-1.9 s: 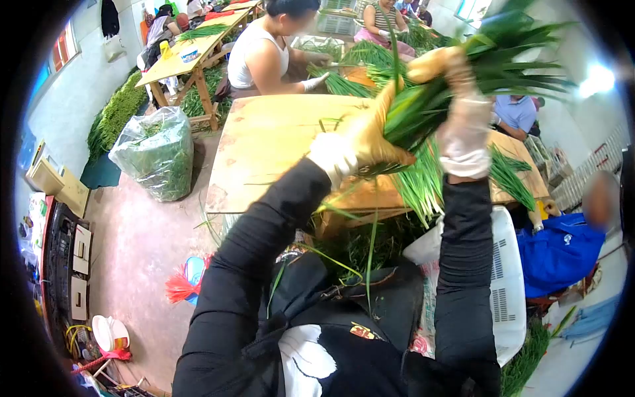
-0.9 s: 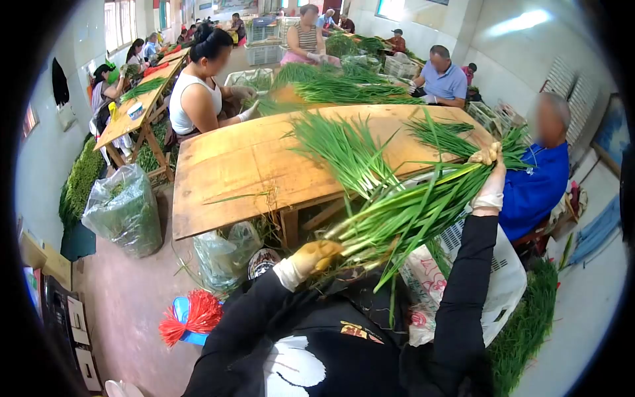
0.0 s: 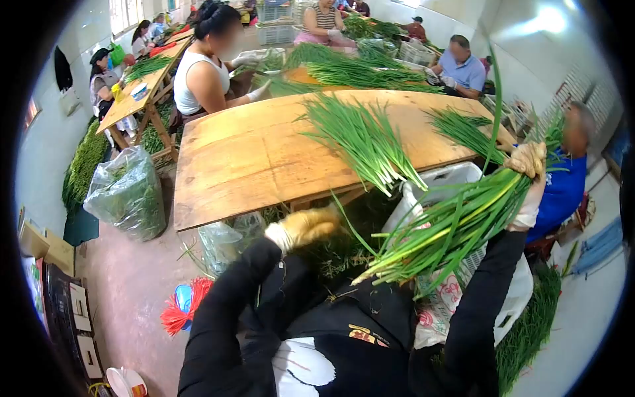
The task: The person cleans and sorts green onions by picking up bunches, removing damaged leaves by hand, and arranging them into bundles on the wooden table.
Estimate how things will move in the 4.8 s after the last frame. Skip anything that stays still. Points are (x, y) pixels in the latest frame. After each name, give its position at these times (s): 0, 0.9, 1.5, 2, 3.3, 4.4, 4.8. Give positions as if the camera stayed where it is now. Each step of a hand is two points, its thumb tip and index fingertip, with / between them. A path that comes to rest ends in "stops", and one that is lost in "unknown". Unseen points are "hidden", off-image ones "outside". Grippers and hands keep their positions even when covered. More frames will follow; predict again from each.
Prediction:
large bunch of green onions: (461, 218) (476, 211) (459, 137) (475, 145) (475, 208) (484, 217) (487, 235)
left hand: (325, 224)/(331, 210) (313, 246)/(313, 253) (417, 230)/(412, 213) (333, 280)/(317, 250) (333, 205)/(341, 206) (378, 243)/(368, 235) (356, 227)/(353, 225)
right hand: (543, 146)/(541, 166) (562, 149)/(552, 162) (548, 98)/(537, 91) (548, 92)/(533, 89) (548, 160)/(531, 162) (571, 161)/(562, 165) (564, 177)/(556, 186)

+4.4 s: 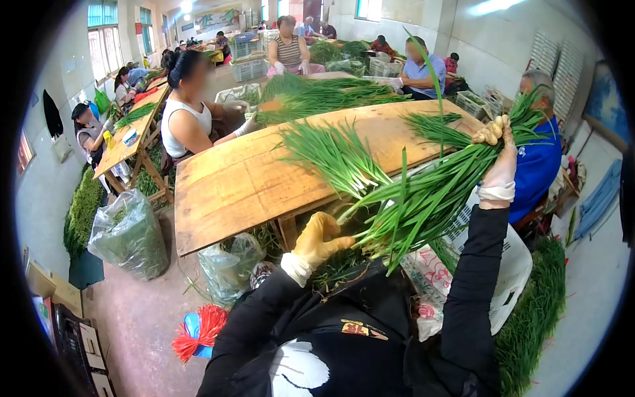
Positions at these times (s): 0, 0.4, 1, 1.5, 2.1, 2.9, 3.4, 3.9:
large bunch of green onions: (437, 194) (446, 209) (430, 218) (427, 197) (416, 190) (408, 184) (394, 144) (272, 113)
left hand: (347, 235)/(339, 232) (332, 229)/(331, 229) (338, 187)/(346, 195) (316, 286)/(310, 244) (333, 215)/(336, 219) (302, 233)/(303, 233) (380, 212)/(333, 124) (260, 140)/(266, 131)
right hand: (510, 120)/(501, 126) (508, 137)/(503, 148) (485, 155)/(480, 167) (497, 133)/(490, 137) (478, 114)/(469, 116) (471, 100)/(463, 107) (427, 64)/(410, 76) (253, 111)/(254, 110)

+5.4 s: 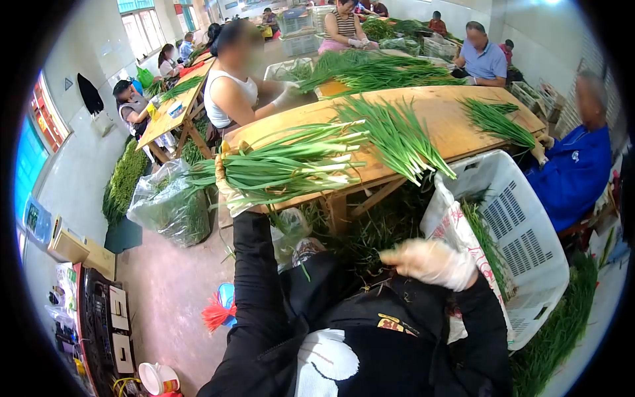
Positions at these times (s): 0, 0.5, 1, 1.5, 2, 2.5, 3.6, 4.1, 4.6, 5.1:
large bunch of green onions: (278, 167) (290, 178) (294, 181) (291, 187) (272, 183) (283, 178) (280, 125) (278, 116) (260, 119) (285, 114)
left hand: (217, 161)/(228, 147) (229, 151)/(237, 135) (247, 148)/(257, 134) (247, 151)/(259, 138) (224, 164)/(232, 154) (234, 140)/(244, 129) (212, 112)/(223, 109) (212, 106)/(223, 98) (190, 120)/(201, 113) (211, 98)/(222, 92)
right hand: (397, 274)/(388, 266) (356, 208)/(358, 189) (362, 222)/(360, 209) (364, 223)/(362, 222) (427, 230)/(413, 228) (359, 215)/(360, 192) (363, 201)/(360, 153) (335, 139)/(333, 143) (404, 259)/(395, 233) (352, 174)/(345, 158)

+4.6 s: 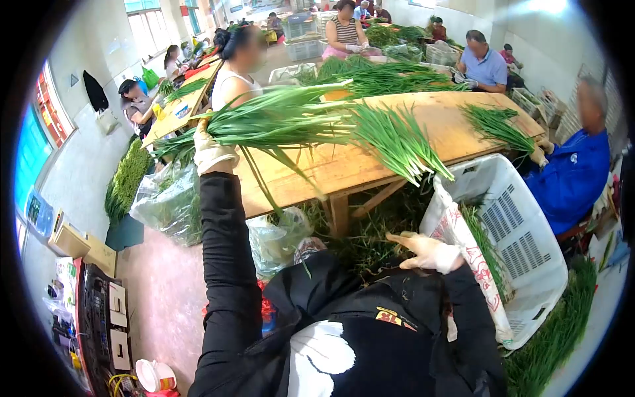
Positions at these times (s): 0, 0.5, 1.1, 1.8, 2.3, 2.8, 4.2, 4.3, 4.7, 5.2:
large bunch of green onions: (268, 119) (292, 115) (298, 151) (295, 195) (309, 152) (307, 162) (326, 141) (338, 139) (356, 143) (356, 143)
left hand: (201, 117)/(212, 111) (223, 97)/(233, 92) (227, 127)/(242, 115) (237, 131)/(250, 115) (285, 96)/(301, 89) (285, 153)/(266, 144) (273, 183)/(252, 173) (272, 184)/(254, 174) (297, 180)/(279, 172) (282, 186)/(285, 181)
right hand: (403, 255)/(395, 230) (354, 171)/(348, 157) (363, 193)/(353, 181) (366, 218)/(364, 193) (373, 209)/(370, 214) (363, 177)/(366, 160) (320, 179)/(316, 160) (335, 173)/(331, 156) (307, 186)/(328, 186) (305, 184)/(317, 184)

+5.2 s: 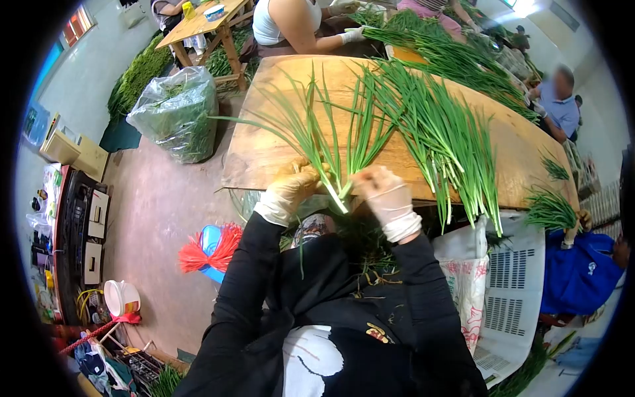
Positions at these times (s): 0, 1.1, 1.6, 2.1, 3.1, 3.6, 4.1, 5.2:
leafy green onion sprig: (313, 149) (326, 140) (348, 170) (343, 166) (328, 143) stops
green onion stalk: (361, 144) (380, 150) (379, 178) (368, 173) hidden hidden hidden hidden
green onion stalk: hidden hidden hidden hidden (450, 126) (392, 180) (377, 189) (303, 113)
left hand: (318, 170)/(323, 159) (325, 162)/(316, 139) (360, 206)/(361, 203) (356, 188)/(358, 184) (346, 166)/(337, 148) (397, 208)/(395, 208) (379, 207)/(390, 204) (306, 161)/(283, 121)
right hand: (352, 182)/(365, 182) (387, 199)/(375, 201) (371, 236)/(357, 242) (389, 265)/(396, 267) (473, 170)/(464, 174) (390, 246)/(395, 246) (410, 260)/(397, 263) (422, 190)/(436, 193)

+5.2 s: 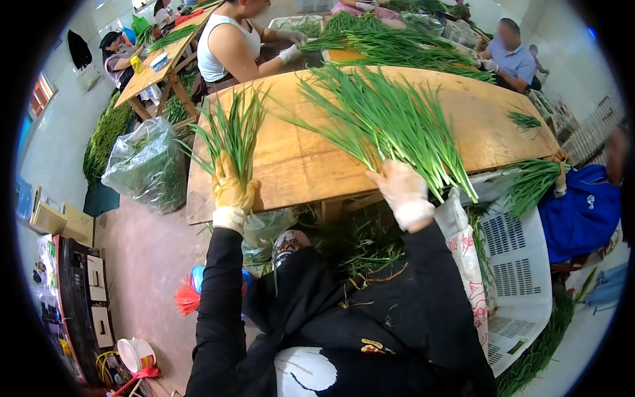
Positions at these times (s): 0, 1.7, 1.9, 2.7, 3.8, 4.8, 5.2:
green onion stalk: hidden hidden hidden (363, 160) (354, 174) (361, 172) (361, 173)
left hand: (255, 182)/(224, 151) (266, 167)/(242, 137) (292, 171)/(281, 146) (364, 194)/(372, 196) (348, 196)/(354, 197) (348, 197)/(362, 192) (352, 205)/(361, 200)
right hand: (371, 179)/(388, 178) (399, 187)/(411, 193) (393, 144)/(404, 146) (376, 213)/(377, 217) (376, 177)/(374, 188) (388, 184)/(392, 174) (357, 190)/(360, 190)

